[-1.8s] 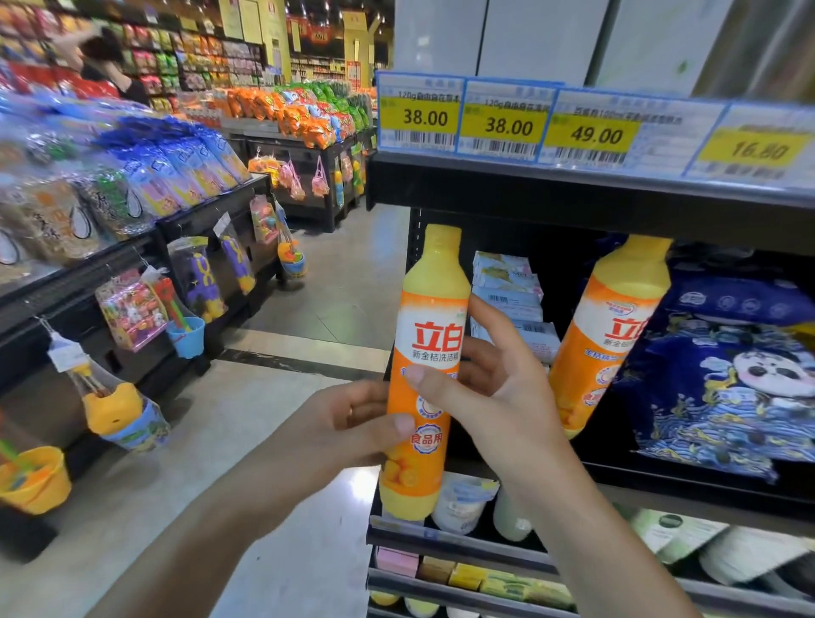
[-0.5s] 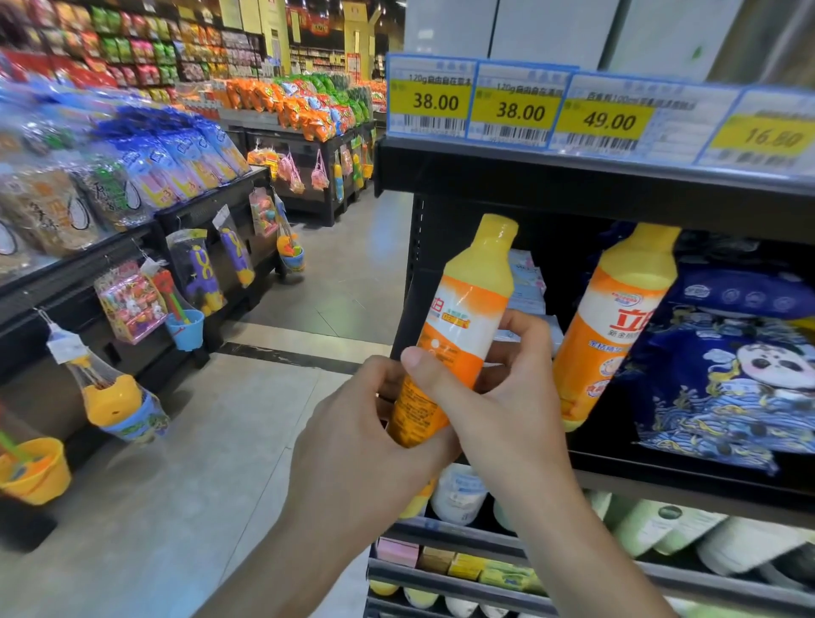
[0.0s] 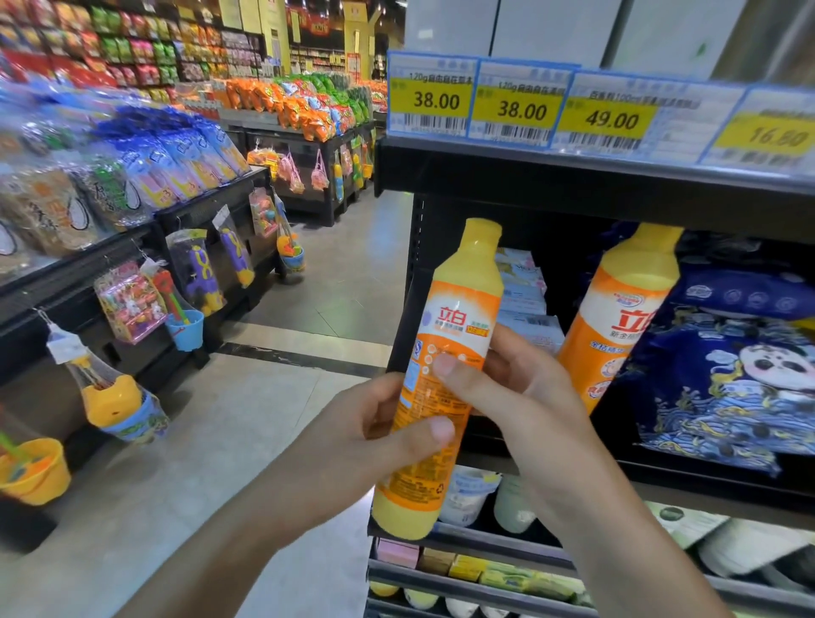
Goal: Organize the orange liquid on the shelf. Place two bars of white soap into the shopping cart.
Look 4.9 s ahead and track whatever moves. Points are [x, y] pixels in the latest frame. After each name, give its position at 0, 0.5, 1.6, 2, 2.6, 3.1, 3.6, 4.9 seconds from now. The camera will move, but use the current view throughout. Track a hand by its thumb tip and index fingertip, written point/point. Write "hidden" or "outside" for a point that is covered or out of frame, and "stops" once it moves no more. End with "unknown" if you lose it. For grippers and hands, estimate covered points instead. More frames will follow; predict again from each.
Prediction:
orange dish soap bottle: [441, 378] [445, 381] [431, 263] hidden hidden hidden hidden hidden
orange dish soap bottle: [614, 325] [614, 325] [497, 320] [446, 281] [438, 252] [434, 240] [436, 247] [436, 247]
white wrapped soap bar: [535, 335] [535, 335] [535, 335] [535, 335] [535, 335] [535, 335] [518, 331] [501, 380]
left hand: [453, 426]/[456, 399] [453, 431]/[452, 394] [439, 289]/[423, 260] unknown
right hand: [437, 362]/[437, 333] [459, 362]/[445, 326] [459, 378]/[502, 326] [419, 325]/[459, 284] [420, 281]/[458, 254] [423, 258]/[454, 238] [519, 326]/[525, 297] [516, 418]/[537, 350]

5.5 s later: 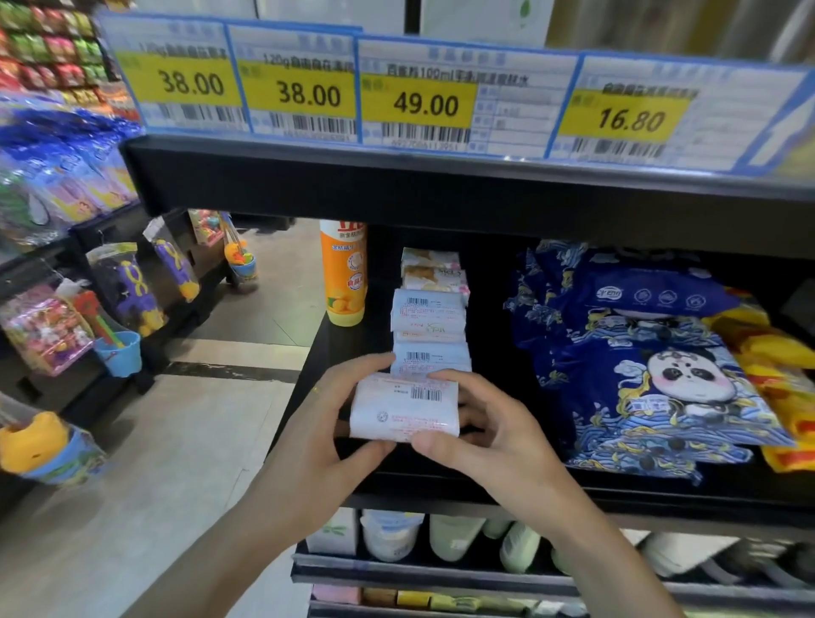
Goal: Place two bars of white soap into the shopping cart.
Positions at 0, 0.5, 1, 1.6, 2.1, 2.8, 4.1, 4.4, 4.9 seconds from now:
white wrapped soap bar: [405, 408] [409, 404] [425, 400] [421, 401] [420, 395] [417, 398] [352, 406] [344, 406] [344, 406]
white wrapped soap bar: [432, 358] [432, 358] [432, 358] [432, 358] [432, 358] [432, 358] [442, 370] [445, 388] [447, 405]
left hand: [388, 446]/[389, 362] [398, 428]/[399, 374] [424, 414]/[420, 383] [397, 398]/[389, 369] [372, 374]/[386, 353] [401, 427]/[398, 379] [361, 403]/[361, 356] [424, 443]/[411, 338] [428, 450]/[417, 361]
right hand: [416, 445]/[425, 377] [424, 442]/[435, 367] [438, 427]/[441, 385] [433, 436]/[458, 351] [437, 434]/[437, 379] [451, 411]/[435, 378] [443, 403]/[457, 335] [449, 429]/[475, 333] [453, 450]/[471, 369]

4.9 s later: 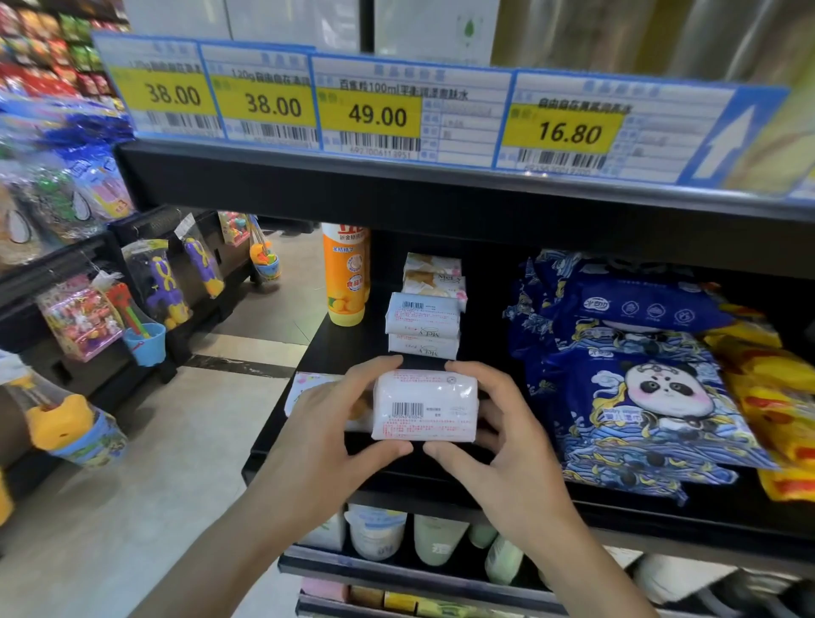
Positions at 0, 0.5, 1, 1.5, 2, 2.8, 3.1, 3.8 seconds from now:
white wrapped soap bar: [425, 405] [423, 397] [423, 399] [419, 394] [416, 392] [408, 389] [378, 393] [240, 373]
left hand: [405, 449]/[399, 361] [392, 438]/[403, 358] [395, 422]/[404, 364] [397, 412]/[394, 358] [393, 436]/[408, 354] [398, 418]/[402, 367] [377, 427]/[380, 367] [252, 393]/[261, 356]
right hand: [431, 451]/[451, 372] [429, 434]/[458, 355] [427, 440]/[452, 356] [433, 416]/[439, 368] [439, 398]/[441, 356] [422, 418]/[438, 350] [396, 421]/[411, 347] [317, 423]/[333, 351]

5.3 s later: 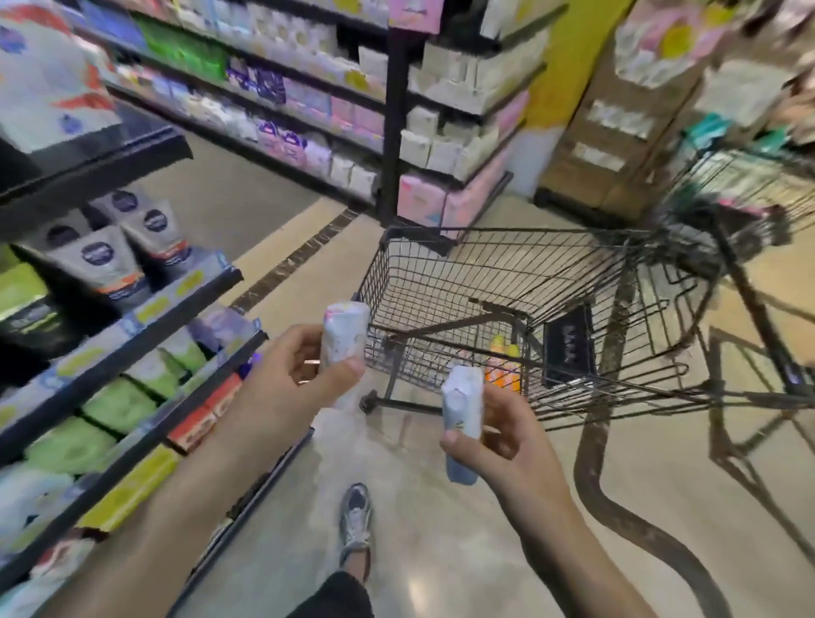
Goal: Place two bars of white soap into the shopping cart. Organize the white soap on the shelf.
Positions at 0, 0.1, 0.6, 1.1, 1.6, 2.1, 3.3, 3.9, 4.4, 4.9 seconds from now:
white wrapped soap bar: [462, 420] [484, 375] [510, 307] [474, 353] [473, 374] [473, 343] hidden hidden hidden hidden
white wrapped soap bar: [344, 347] [379, 296] [458, 283] [447, 328] [447, 356] [453, 342] hidden hidden hidden hidden
left hand: [355, 365]/[347, 336] [391, 312]/[377, 296] [469, 300]/[450, 290] [455, 340]/[429, 335] [453, 363]/[430, 362] [437, 314]/[433, 310] unknown
right hand: [446, 446]/[467, 393] [467, 392]/[489, 353] [498, 306]/[516, 305] [462, 344]/[484, 356] [460, 370]/[480, 379] [471, 335]/[470, 335] unknown

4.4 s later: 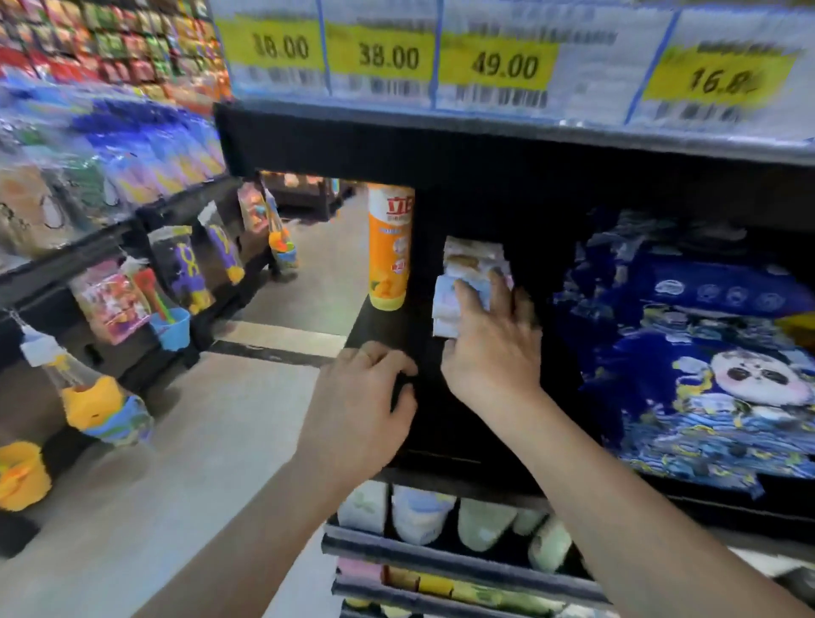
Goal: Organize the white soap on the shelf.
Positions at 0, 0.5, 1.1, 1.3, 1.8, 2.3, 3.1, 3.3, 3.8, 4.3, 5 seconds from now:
white wrapped soap bar: [461, 298] [458, 320] [456, 364] [458, 366] [454, 371] [452, 370] [459, 374] [451, 372] [446, 372] [453, 364] [396, 363]
white wrapped soap bar: [447, 326] [447, 326] [447, 326] [447, 326] [447, 326] [447, 326] [447, 326] [447, 326] [447, 326] [447, 326] [464, 320]
left hand: [405, 389]/[412, 372] [418, 358]/[395, 304] [434, 383]/[434, 331] [436, 390]/[438, 329] [433, 414]/[445, 335] [443, 394]/[441, 343] [438, 374]/[440, 361] [430, 365]/[433, 358] [419, 339]/[420, 338] [447, 393]/[424, 318] [404, 399]/[376, 332]
right hand: [452, 343]/[464, 275] [459, 355]/[455, 300] [464, 408]/[499, 327] [468, 409]/[500, 335] [468, 403]/[490, 344] [464, 412]/[485, 339] [480, 385]/[473, 360] [455, 415]/[492, 337] [454, 419]/[469, 351] [475, 389]/[468, 355] [465, 335]/[471, 292]

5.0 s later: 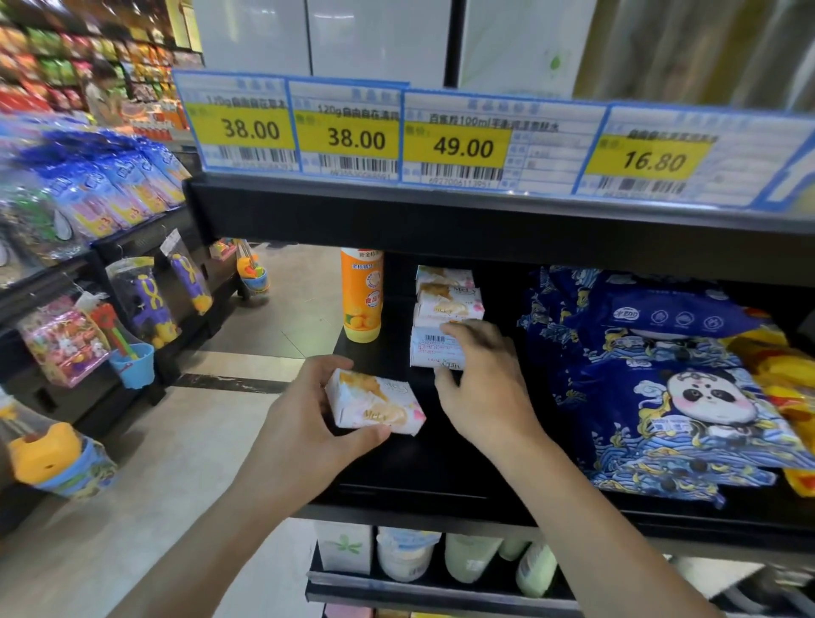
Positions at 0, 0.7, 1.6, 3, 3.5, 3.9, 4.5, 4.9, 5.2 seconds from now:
white wrapped soap bar: [374, 403] [371, 391] [367, 384] stops
white wrapped soap bar: [439, 348] [445, 354] [439, 406] [435, 405] [448, 410] [445, 410] [443, 404] [445, 409] [433, 419]
left hand: [385, 435]/[353, 370] [380, 409]/[354, 342] [433, 454]/[407, 358] [425, 411]/[420, 387] [415, 403]/[415, 370] [426, 456]/[413, 362] [431, 443]/[416, 372] [436, 428]/[426, 383] [423, 423]/[424, 403]
right hand: [441, 366]/[445, 322] [448, 377]/[457, 327] [457, 443]/[490, 354] [450, 444]/[464, 372] [473, 422]/[470, 383] [478, 416]/[471, 377] [462, 444]/[479, 358] [461, 437]/[467, 382] [453, 441]/[455, 381]

